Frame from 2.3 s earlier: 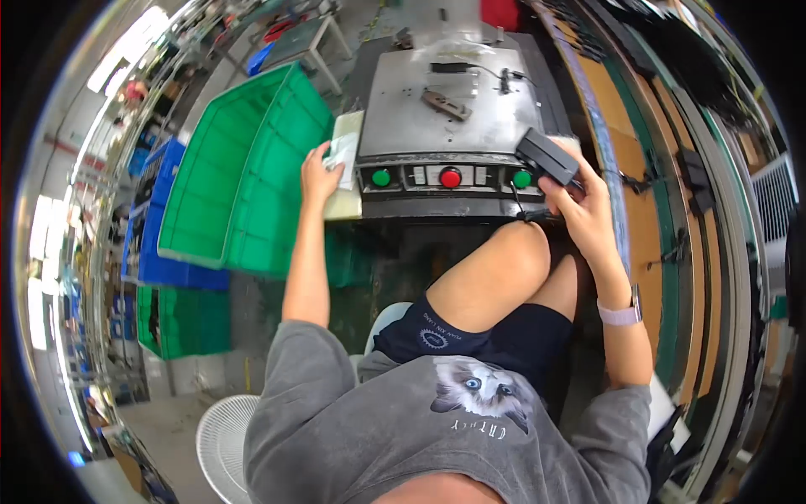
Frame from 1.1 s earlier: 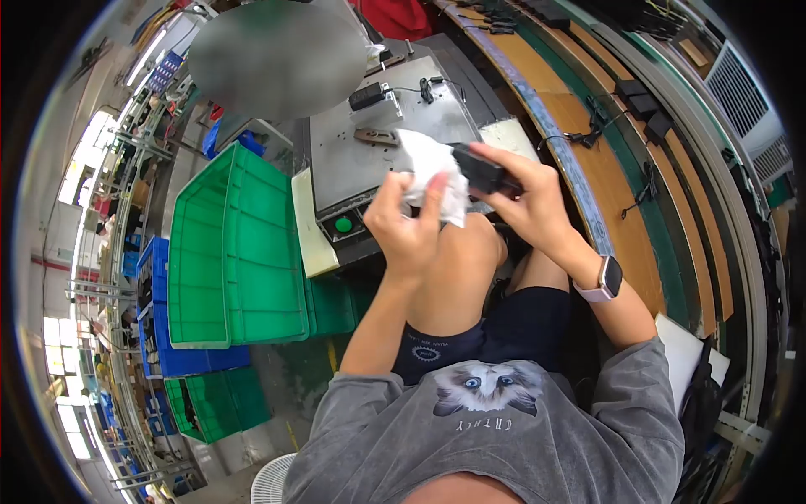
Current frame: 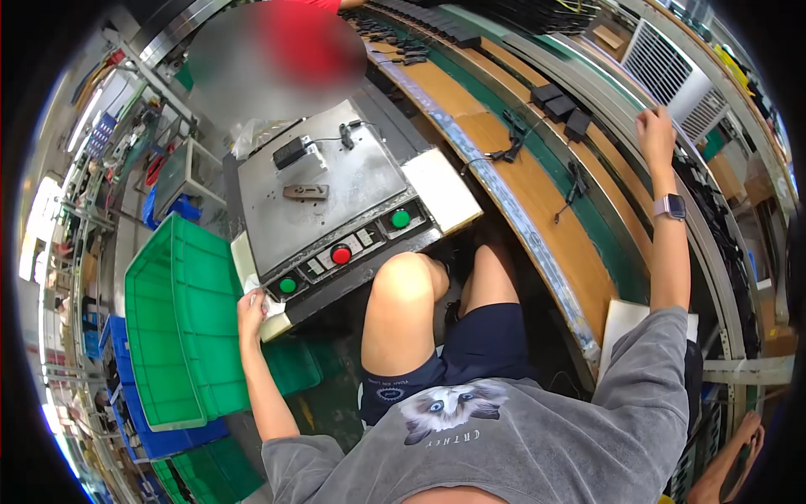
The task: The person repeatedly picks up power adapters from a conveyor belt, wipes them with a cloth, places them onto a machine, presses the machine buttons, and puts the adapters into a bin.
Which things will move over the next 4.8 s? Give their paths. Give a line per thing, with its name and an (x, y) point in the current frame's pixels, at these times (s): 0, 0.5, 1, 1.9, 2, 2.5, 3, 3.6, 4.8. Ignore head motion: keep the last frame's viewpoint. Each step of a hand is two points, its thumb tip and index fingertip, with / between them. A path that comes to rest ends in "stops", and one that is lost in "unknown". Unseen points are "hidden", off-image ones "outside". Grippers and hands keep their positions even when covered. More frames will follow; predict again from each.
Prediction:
white cloth: (262, 297) (249, 306) (249, 306) (249, 306) (249, 306) (249, 306) (233, 280) (357, 265) (377, 250)
small greyish rag: hidden (232, 266) (248, 275) (308, 307) (319, 313) (291, 301) hidden hidden hidden
black power adapter: (290, 152) (290, 152) (283, 148) (363, 249) (369, 253) (401, 240) (385, 249) (424, 255) (400, 193)
left hand: (263, 290)/(265, 288) (246, 256)/(239, 254) (275, 156)/(255, 143) (328, 288)/(308, 301) (334, 284)/(307, 293) (308, 281)/(299, 278) (234, 281)/(234, 281) (382, 271)/(351, 284) (406, 279)/(396, 270)
right hand: (635, 119)/(647, 117) (567, 131)/(582, 104) (571, 139)/(576, 110) (368, 267)/(360, 230) (375, 268)/(368, 232) (398, 257)/(389, 231) (389, 258)/(384, 236) (388, 269)/(383, 251) (413, 194)/(375, 213)

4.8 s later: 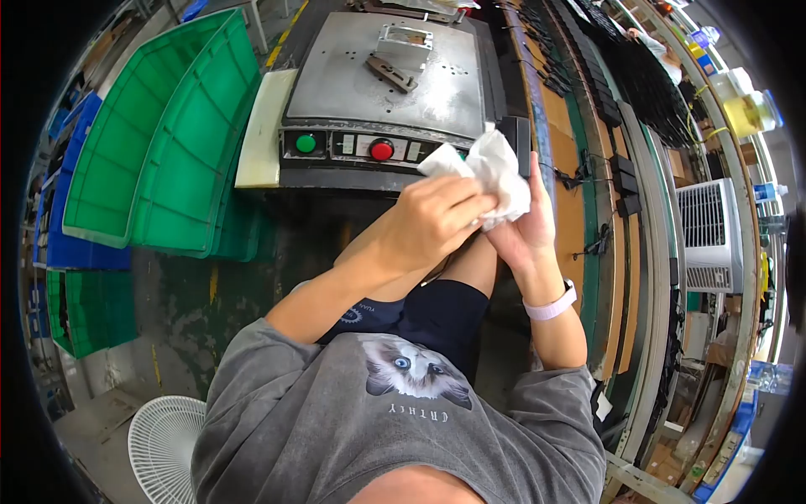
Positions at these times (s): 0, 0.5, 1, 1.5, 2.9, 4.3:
white cloth: (489, 174) (261, 144) (265, 140) stops
small greyish rag: hidden hidden hidden (301, 195) (524, 197) (567, 221)
black power adapter: (514, 145) (542, 161) (704, 161) (674, 246) hidden hidden
black power adapter: (627, 204) (627, 204) (627, 204) (627, 204) hidden (550, 246)
left hand: (480, 217)/(486, 203) (250, 137)/(245, 143) (270, 129)/(264, 117) (297, 192)/(306, 159) (517, 203)/(537, 187) (575, 224)/(583, 214)
right hand: (534, 156)/(492, 142) (570, 164)/(523, 165) (697, 166)/(714, 154) (668, 248)/(681, 248) (648, 197)/(647, 195) (560, 225)/(551, 214)

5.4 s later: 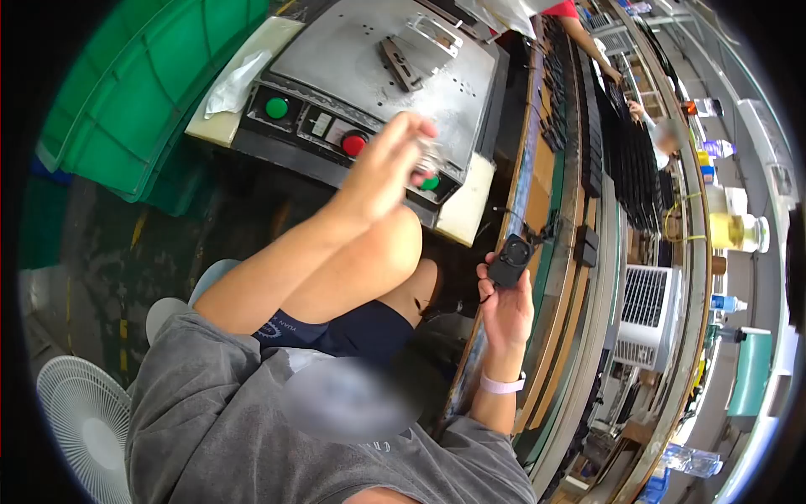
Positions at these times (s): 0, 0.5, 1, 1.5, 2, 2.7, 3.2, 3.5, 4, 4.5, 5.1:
small greyish rag: (426, 157) (302, 188) (236, 178) (264, 118) (301, 122) (457, 125) (463, 258) (474, 265) (454, 204) (531, 259) (515, 270)
black power adapter: (510, 261) (512, 96) (430, 27) (440, 32) stops
black power adapter: (586, 255) (586, 255) (586, 255) (586, 255) (586, 255) (586, 255) (586, 255) (586, 255) (672, 287) (504, 283) (493, 292)
left hand: (421, 148)/(435, 144) (326, 199)/(312, 186) (259, 174)/(248, 174) (275, 117)/(266, 109) (323, 112)/(313, 115) (463, 89)/(473, 111) (476, 262)/(465, 252) (490, 271)/(481, 258) (450, 205)/(478, 200) (529, 255)/(546, 249) (514, 275)/(527, 265)
right hand: (531, 271)/(508, 246) (503, 99)/(512, 87) (433, 36)/(427, 13) (430, 187)/(445, 118) (422, 203)/(455, 145) (462, 153)/(433, 151) (621, 279)/(630, 271) (602, 277)/(617, 285) (660, 276)/(688, 277) (502, 280)/(496, 269) (490, 284)/(494, 269)

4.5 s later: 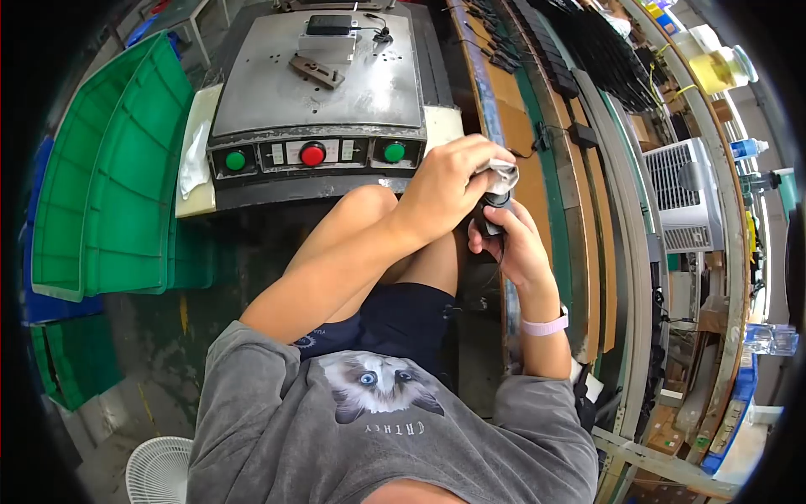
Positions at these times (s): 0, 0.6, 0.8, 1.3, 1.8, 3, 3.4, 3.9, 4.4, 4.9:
small greyish rag: (499, 175) (493, 193) (502, 196) (458, 124) (305, 15) (221, 172) (242, 104) (339, 162) (416, 214) (415, 204)
black power adapter: (329, 24) (329, 24) (329, 24) (329, 24) (329, 23) hidden (290, 135) (547, 93) (701, 144) (641, 202)
black power adapter: (494, 212) (491, 225) (493, 226) (501, 207) (520, 165) (330, 26) stops
left hand: (495, 173)/(508, 158) (494, 199)/(502, 183) (496, 204)/(497, 189) (464, 128)/(447, 116) (321, 29)/(316, 4) (247, 173)/(241, 166) (300, 121)/(280, 99) (534, 25)/(515, 28) (441, 209)/(430, 212) (438, 202)/(428, 200)
right hand: (488, 209)/(480, 202) (481, 219)/(482, 202) (482, 220)/(484, 204) (501, 207)/(493, 194) (538, 156)/(510, 146) (394, 158)/(357, 93) (289, 187)/(278, 140) (539, 91)/(519, 62) (691, 141)/(716, 149) (642, 198)/(652, 203)

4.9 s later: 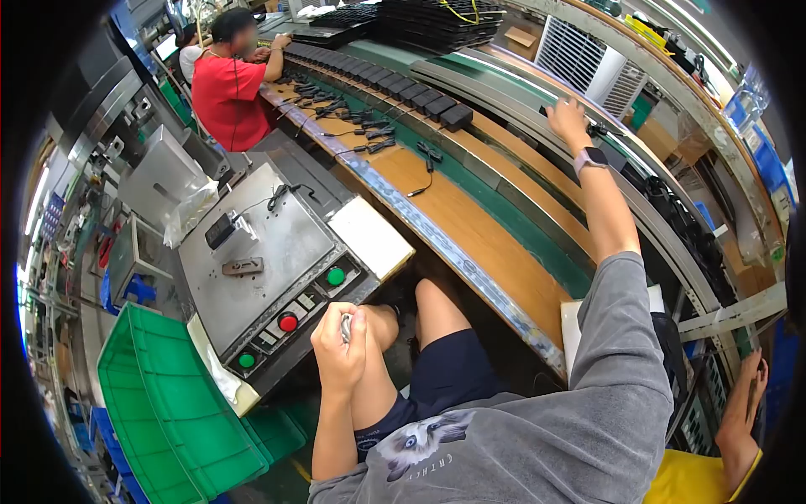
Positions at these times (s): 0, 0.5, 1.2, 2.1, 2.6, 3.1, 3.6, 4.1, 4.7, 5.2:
small greyish rag: (346, 328) (334, 317) (402, 231) (424, 251) (411, 261) (394, 266) (433, 257) (460, 291) (451, 279) (452, 266)
black power adapter: (456, 117) (443, 110) (462, 249) (436, 288) (436, 289) (438, 296) (434, 303) (442, 308) (450, 312) (454, 293)
left hand: (359, 313)/(354, 316) (348, 311)/(320, 284) (388, 213)/(405, 202) (418, 236)/(411, 235) (403, 252)/(400, 248) (389, 255)/(380, 256) (417, 257)/(423, 246) (448, 323)/(461, 310) (436, 279)/(435, 269) (442, 279)/(432, 282)
right hand: (546, 109)/(559, 103) (437, 129)/(460, 102) (458, 254)/(444, 245) (432, 288)/(429, 290) (438, 286)/(426, 293) (437, 295)/(431, 301) (433, 303)/(431, 311) (444, 282)/(429, 289) (440, 302)/(428, 297) (442, 297)/(443, 269)

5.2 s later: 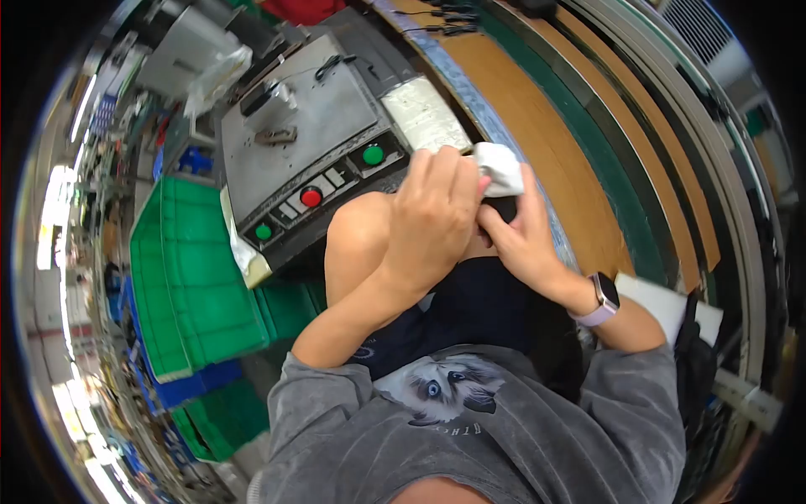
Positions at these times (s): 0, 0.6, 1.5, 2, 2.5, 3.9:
small greyish rag: (497, 169) (257, 180) (218, 271) (242, 245) (177, 195) (298, 241)
black power adapter: (257, 98) (257, 98) (237, 266) (259, 246) (200, 192) hidden
black power adapter: (499, 208) (480, 172) (252, 101) stops
left hand: (480, 182)/(465, 182) (238, 170)/(251, 161) (221, 277)/(226, 249) (253, 238)/(254, 229) (193, 180)/(195, 161) (306, 249)/(293, 209)
right hand: (478, 206)/(491, 172) (478, 157)/(447, 162) (248, 111)/(228, 103) (350, 165)/(292, 130) (211, 218)/(193, 190) (651, 28)/(660, 22)

